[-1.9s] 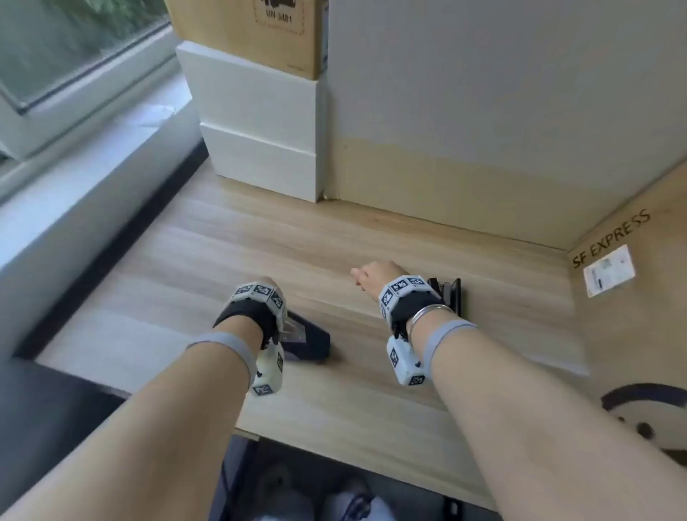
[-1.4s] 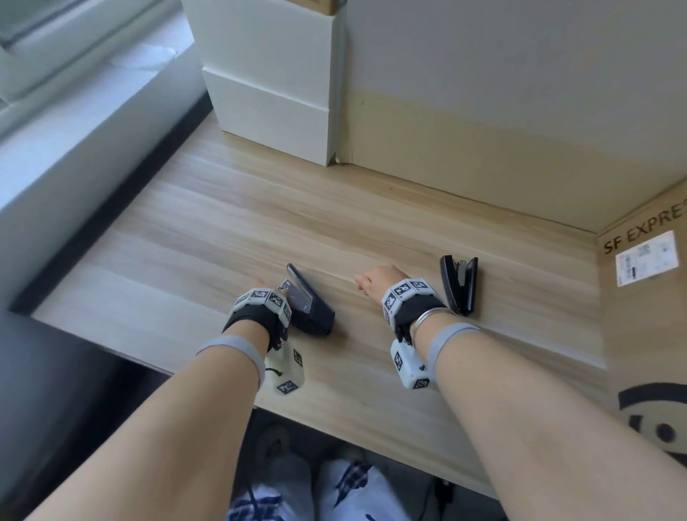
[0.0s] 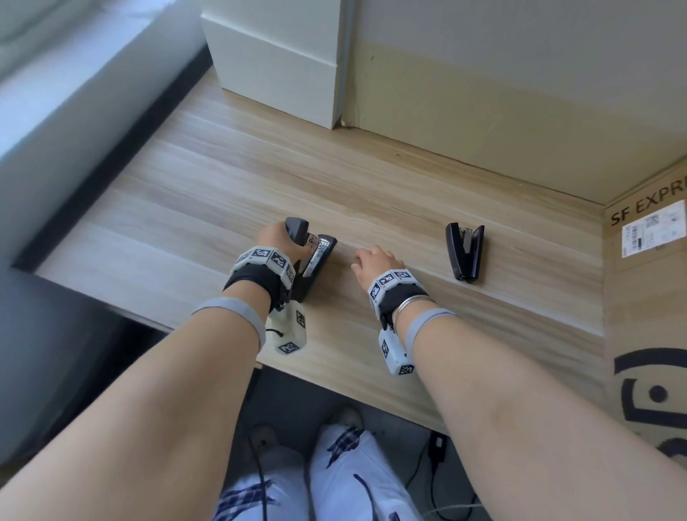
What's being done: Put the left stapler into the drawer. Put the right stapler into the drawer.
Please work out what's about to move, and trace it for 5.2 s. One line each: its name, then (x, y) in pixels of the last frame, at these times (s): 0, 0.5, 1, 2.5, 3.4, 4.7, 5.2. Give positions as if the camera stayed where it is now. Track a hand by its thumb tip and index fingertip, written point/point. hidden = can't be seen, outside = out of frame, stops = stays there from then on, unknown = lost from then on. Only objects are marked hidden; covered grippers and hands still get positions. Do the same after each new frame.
large dark gray stapler: (307, 259) (134, 298) (80, 378) (135, 375) hidden hidden hidden
small black stapler: (465, 251) (465, 251) (465, 251) (465, 251) (465, 251) (422, 241) (306, 258)
left hand: (313, 245)/(296, 245) (137, 290)/(120, 285) (79, 382)/(54, 382) (131, 373)/(117, 364) (222, 244)/(221, 243) (315, 238)/(316, 238) (220, 261)/(227, 260)
right hand: (356, 261)/(359, 254) (278, 281)/(282, 259) (228, 290)/(235, 258) (227, 293)/(236, 260) (353, 259)/(357, 237) (422, 266)/(440, 236) (296, 263)/(314, 247)

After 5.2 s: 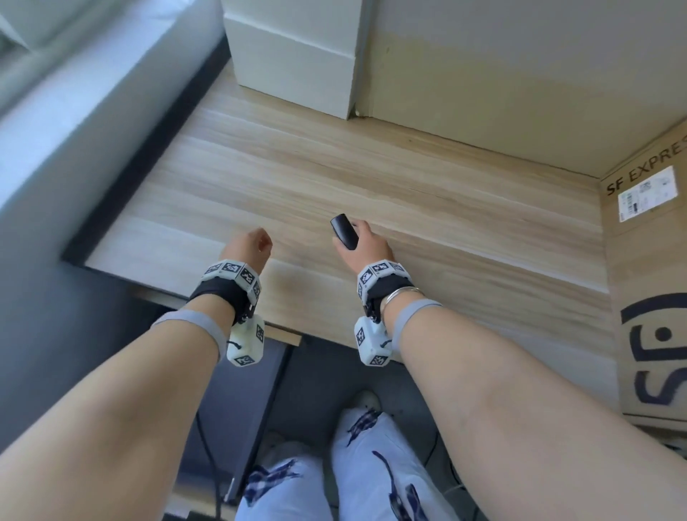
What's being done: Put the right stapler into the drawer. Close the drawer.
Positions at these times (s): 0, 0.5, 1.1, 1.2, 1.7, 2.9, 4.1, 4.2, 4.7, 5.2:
small black stapler: (346, 233) (195, 320) (215, 373) (217, 377) (225, 384) (220, 388) hidden hidden hidden hidden
gray drawer with wooden front: (228, 419) (228, 419) (228, 419) (228, 419) (228, 419) (208, 404) (224, 354) (226, 349) (232, 329) (229, 323)
left hand: (264, 241)/(268, 241) (147, 319)/(157, 316) (153, 373)/(162, 370) (156, 376)/(165, 373) (161, 377)/(167, 377) (103, 462)/(111, 463) (190, 371)/(185, 392) (195, 357)/(190, 381) (212, 318)/(203, 327) (224, 313)/(209, 325)
right hand: (337, 238)/(349, 224) (188, 332)/(208, 323) (203, 375)/(232, 369) (205, 382)/(229, 383) (213, 382)/(230, 393) (277, 280)/(271, 260) (283, 280)/(274, 254) (282, 281)/(273, 254) stops

